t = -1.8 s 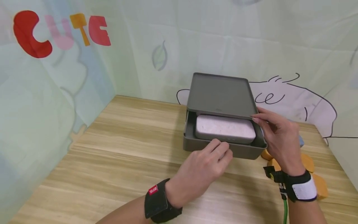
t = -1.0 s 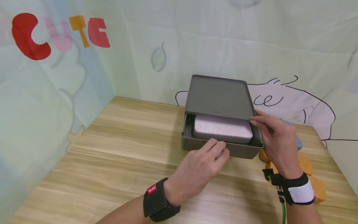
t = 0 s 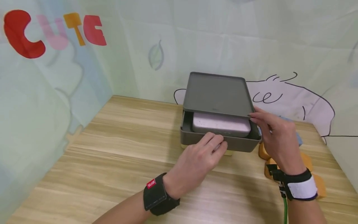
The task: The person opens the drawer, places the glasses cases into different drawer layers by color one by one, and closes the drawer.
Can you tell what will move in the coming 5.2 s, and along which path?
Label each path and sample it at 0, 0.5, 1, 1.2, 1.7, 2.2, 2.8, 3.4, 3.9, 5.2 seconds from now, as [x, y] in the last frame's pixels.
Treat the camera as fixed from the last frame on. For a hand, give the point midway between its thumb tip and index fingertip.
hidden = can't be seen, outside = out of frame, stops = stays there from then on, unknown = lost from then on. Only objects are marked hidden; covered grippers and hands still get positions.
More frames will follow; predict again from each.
dark gray drawer with white knob: [219, 140] [219, 137] [219, 133] [219, 132] [218, 130] [218, 127] [217, 124] [216, 122] stops
left hand: [214, 146] [213, 143] [212, 139] [212, 138] [212, 136] [211, 133] [213, 133] [212, 131] [211, 131] [204, 140]

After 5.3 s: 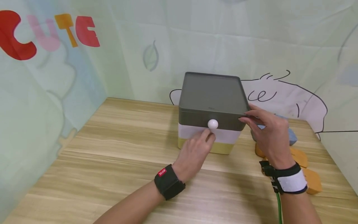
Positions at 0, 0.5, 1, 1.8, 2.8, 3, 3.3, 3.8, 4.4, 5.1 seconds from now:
white drawer: [209, 134] [210, 135] [209, 137] [208, 138] [208, 139] [208, 140] [209, 140] [209, 141] [209, 143] [210, 145]
left hand: [201, 139] [203, 138] [202, 141] [202, 144] [202, 146] [202, 147] [202, 148] [202, 151] [202, 155] [203, 161]

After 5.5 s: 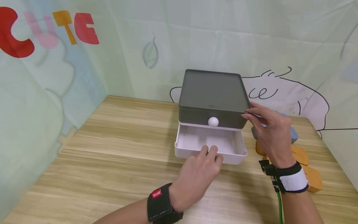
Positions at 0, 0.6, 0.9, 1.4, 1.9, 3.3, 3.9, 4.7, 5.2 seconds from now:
white drawer: [210, 144] [211, 146] [211, 147] [212, 150] [212, 152] [212, 156] stops
left hand: [204, 162] [205, 165] [205, 168] [206, 174] [208, 179] [212, 185] [212, 185] stops
right hand: [237, 112] [237, 112] [237, 113] [238, 113] [237, 113] [245, 116] [258, 146] [279, 165] [276, 168]

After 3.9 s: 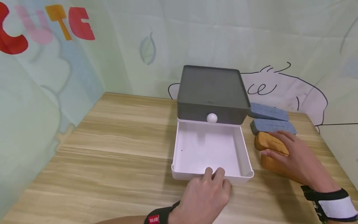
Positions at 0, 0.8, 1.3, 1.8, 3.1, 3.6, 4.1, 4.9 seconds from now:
orange glasses case: [290, 167] [290, 167] [287, 167] [287, 165] [286, 156] [283, 151] [273, 147] [248, 143]
right hand: [257, 142] [277, 161] [274, 164] [273, 163] [273, 156] [272, 149] [262, 147] [242, 145]

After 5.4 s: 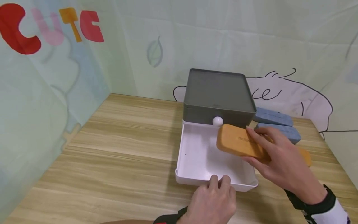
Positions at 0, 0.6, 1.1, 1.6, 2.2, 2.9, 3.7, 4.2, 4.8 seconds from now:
orange glasses case: [246, 142] [237, 142] [226, 140] [220, 139] [217, 145] [217, 145] [217, 144] [216, 140] [216, 139]
right hand: [237, 144] [228, 144] [218, 142] [212, 142] [208, 147] [207, 147] [210, 149] [209, 146] [210, 143]

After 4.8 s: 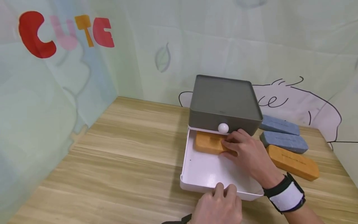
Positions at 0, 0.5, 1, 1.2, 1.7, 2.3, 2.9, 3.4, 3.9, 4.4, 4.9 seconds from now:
right hand: [215, 149] [216, 147] [216, 146] [217, 146] [221, 147] [250, 150] [266, 154] [269, 154] [271, 159] stops

